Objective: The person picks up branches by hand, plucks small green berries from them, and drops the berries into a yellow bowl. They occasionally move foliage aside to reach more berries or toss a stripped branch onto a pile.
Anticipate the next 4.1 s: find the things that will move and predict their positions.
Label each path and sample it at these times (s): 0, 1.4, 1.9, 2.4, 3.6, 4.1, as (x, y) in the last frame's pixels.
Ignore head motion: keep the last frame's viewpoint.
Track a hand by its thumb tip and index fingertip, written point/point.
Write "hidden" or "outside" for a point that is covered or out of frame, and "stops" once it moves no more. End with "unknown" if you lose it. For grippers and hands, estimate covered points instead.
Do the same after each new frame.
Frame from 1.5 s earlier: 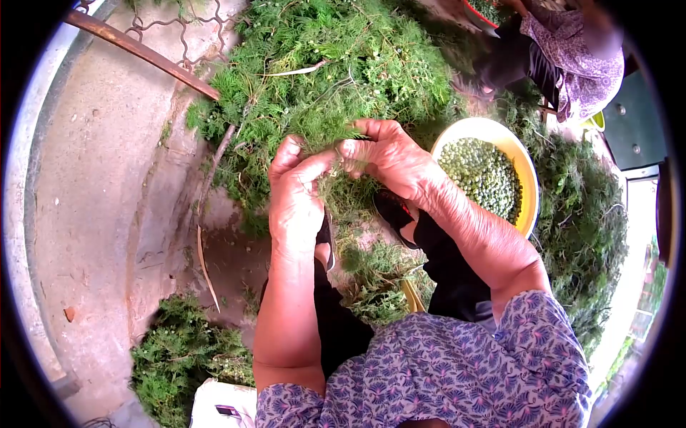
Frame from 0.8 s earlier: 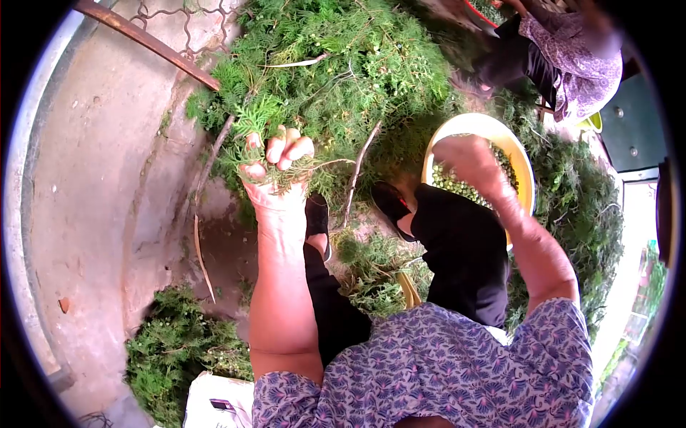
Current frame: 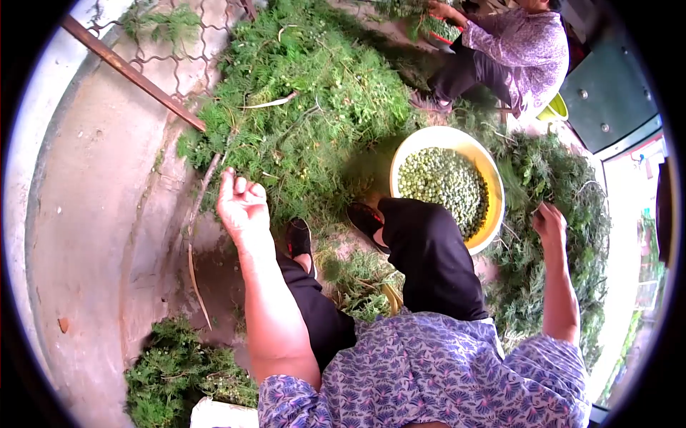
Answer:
right hand: (546, 203)/(545, 211) (373, 242)/(368, 234) (370, 248)/(368, 241) unknown

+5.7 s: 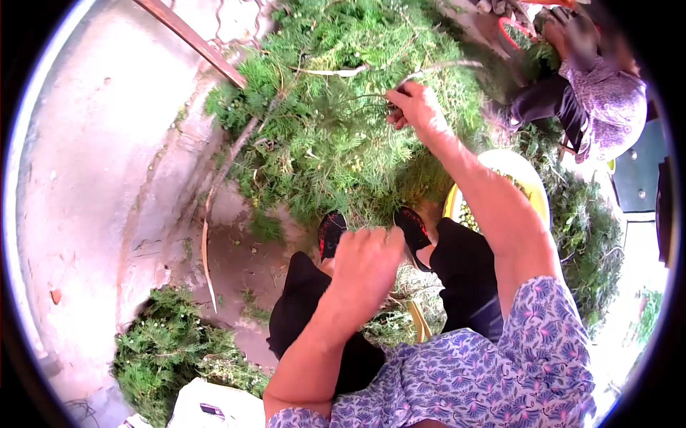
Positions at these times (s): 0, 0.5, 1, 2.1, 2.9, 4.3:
leafy green cypress branch: (359, 112) (423, 281) (375, 389) (468, 392) (480, 359) (465, 344)
left hand: (390, 254)/(393, 233) (314, 258)/(341, 222) (326, 380)/(315, 346) (431, 377)/(468, 378) (446, 370)/(463, 370) (421, 359)/(447, 347)
right hand: (390, 94)/(389, 97) (476, 301)/(468, 293) (440, 393)/(428, 393) (468, 398)/(483, 389) (555, 285)/(563, 277) (481, 327)/(484, 322)

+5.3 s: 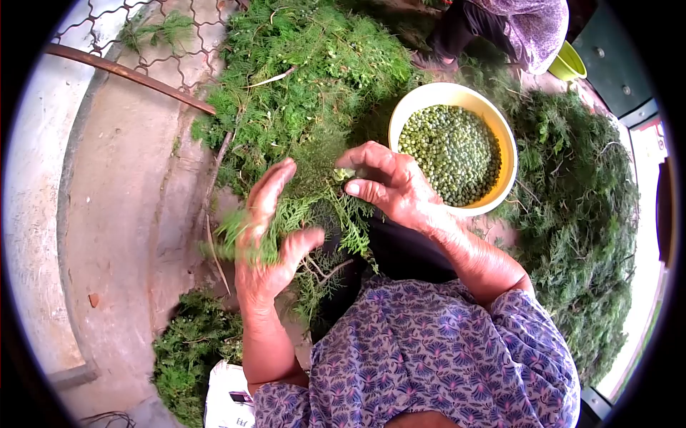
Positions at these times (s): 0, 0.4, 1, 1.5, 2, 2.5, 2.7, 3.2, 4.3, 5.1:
leafy green cypress branch: (311, 219) (323, 221) (338, 228) (322, 238) (319, 239) (300, 228) (268, 237) (243, 255) (283, 168) (334, 193)
left hand: (330, 234)/(293, 167) (333, 198)/(319, 170) (338, 203)/(323, 194) (313, 204)/(306, 194) (320, 216)/(312, 199) (270, 194)/(266, 182) (206, 189)/(219, 181) (157, 198)/(161, 216) (270, 220)/(263, 211) (324, 196)/(319, 187)
right hand: (349, 190)/(343, 167) (346, 193)/(337, 170) (336, 177)/(330, 180) (336, 182)/(325, 177) (330, 188)/(322, 186) (419, 133)/(414, 124) (479, 130)/(482, 118) (378, 199)/(367, 173) (321, 186)/(319, 197) (340, 237)/(346, 244)

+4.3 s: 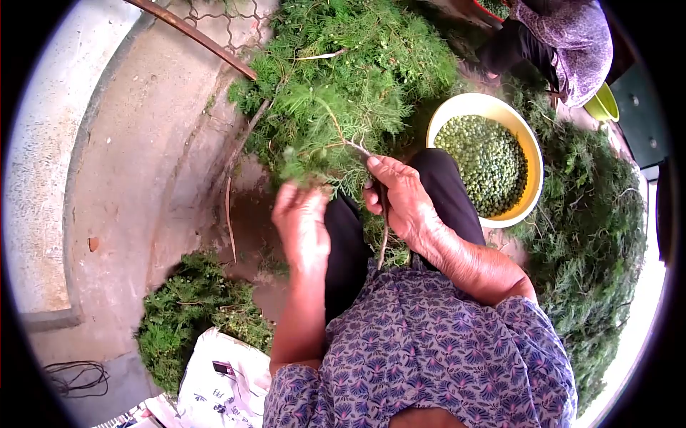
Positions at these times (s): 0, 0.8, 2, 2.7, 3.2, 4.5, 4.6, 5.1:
leafy green cypress branch: (338, 134) (383, 169) (400, 211) (399, 207) (376, 200) (423, 169) (421, 169) (458, 170)
left hand: (311, 184)/(305, 174) (373, 169)/(368, 160) (400, 189)/(397, 180) (392, 193)/(398, 192) (348, 197)/(346, 205) (413, 191)/(394, 137) (388, 187)/(366, 147) (293, 154)/(292, 139)
right hand: (372, 159)/(367, 169) (387, 209)/(388, 219) (437, 160)/(434, 163) (411, 176)/(406, 163) (490, 136)/(492, 122) (426, 232)/(432, 238) (441, 230)/(443, 240) (489, 226)/(483, 237)

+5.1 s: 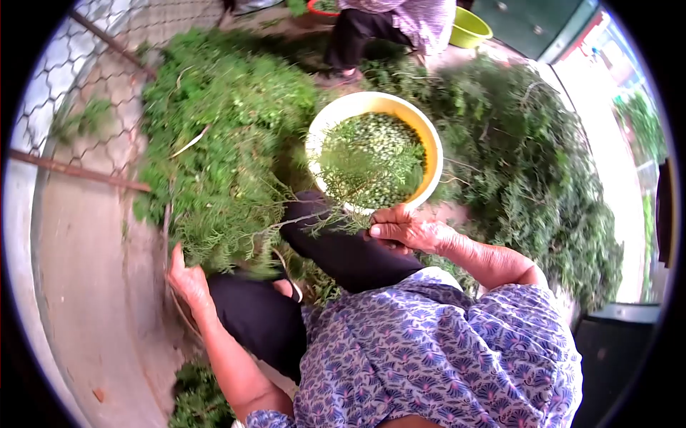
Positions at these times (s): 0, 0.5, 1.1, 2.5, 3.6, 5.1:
leafy green cypress branch: hidden hidden hidden (180, 164) (155, 182) (168, 178)
handful of small green berries: hidden hidden hidden hidden (142, 194) (154, 187)
left hand: (192, 254)/(185, 242) (180, 245)/(176, 240) (166, 233)/(168, 229) (182, 191)/(183, 184) (159, 188)/(153, 187) (170, 188)/(169, 190)
right hand: (373, 230)/(377, 240) (571, 173)/(572, 175) (255, 171)/(253, 167) (184, 132)/(188, 133) (169, 137)/(169, 140) (177, 123)/(186, 119)

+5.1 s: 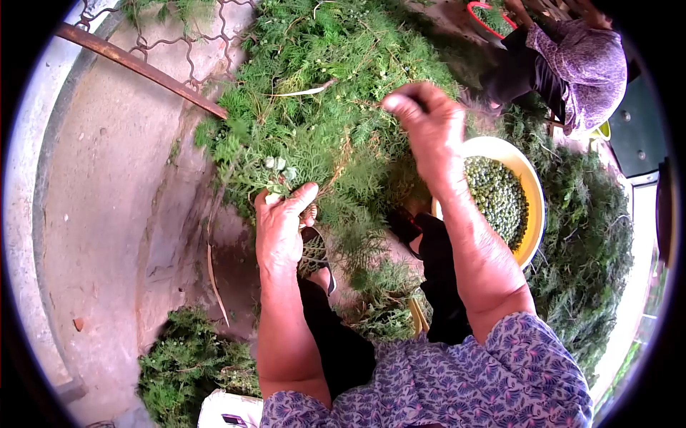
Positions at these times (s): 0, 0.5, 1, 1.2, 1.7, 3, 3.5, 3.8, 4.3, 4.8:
leafy green cypress branch: (311, 166) (317, 182) (319, 187) (321, 190) (322, 190) (294, 162) (264, 166) (276, 161) (274, 154) (384, 159)
handful of small green berries: (279, 167) (307, 164) (343, 149) (341, 157) hidden (363, 155) (470, 162) hidden hidden hidden
left hand: (311, 186)/(303, 182) (330, 180)/(329, 182) (327, 181)/(329, 188) (345, 187)/(340, 192) (323, 177)/(325, 184) (253, 165)/(276, 154) (226, 179)/(245, 164) (235, 177)/(254, 159) (253, 172)/(263, 158) (248, 168)/(254, 159)
right hand: (383, 101)/(391, 100) (315, 185)/(325, 162) (339, 149)/(335, 145) (321, 174)/(323, 160) (326, 163)/(326, 169) (359, 127)/(352, 132) (470, 144)/(463, 138) (505, 190)/(504, 178) (333, 218)/(343, 194) (433, 219)/(423, 216)

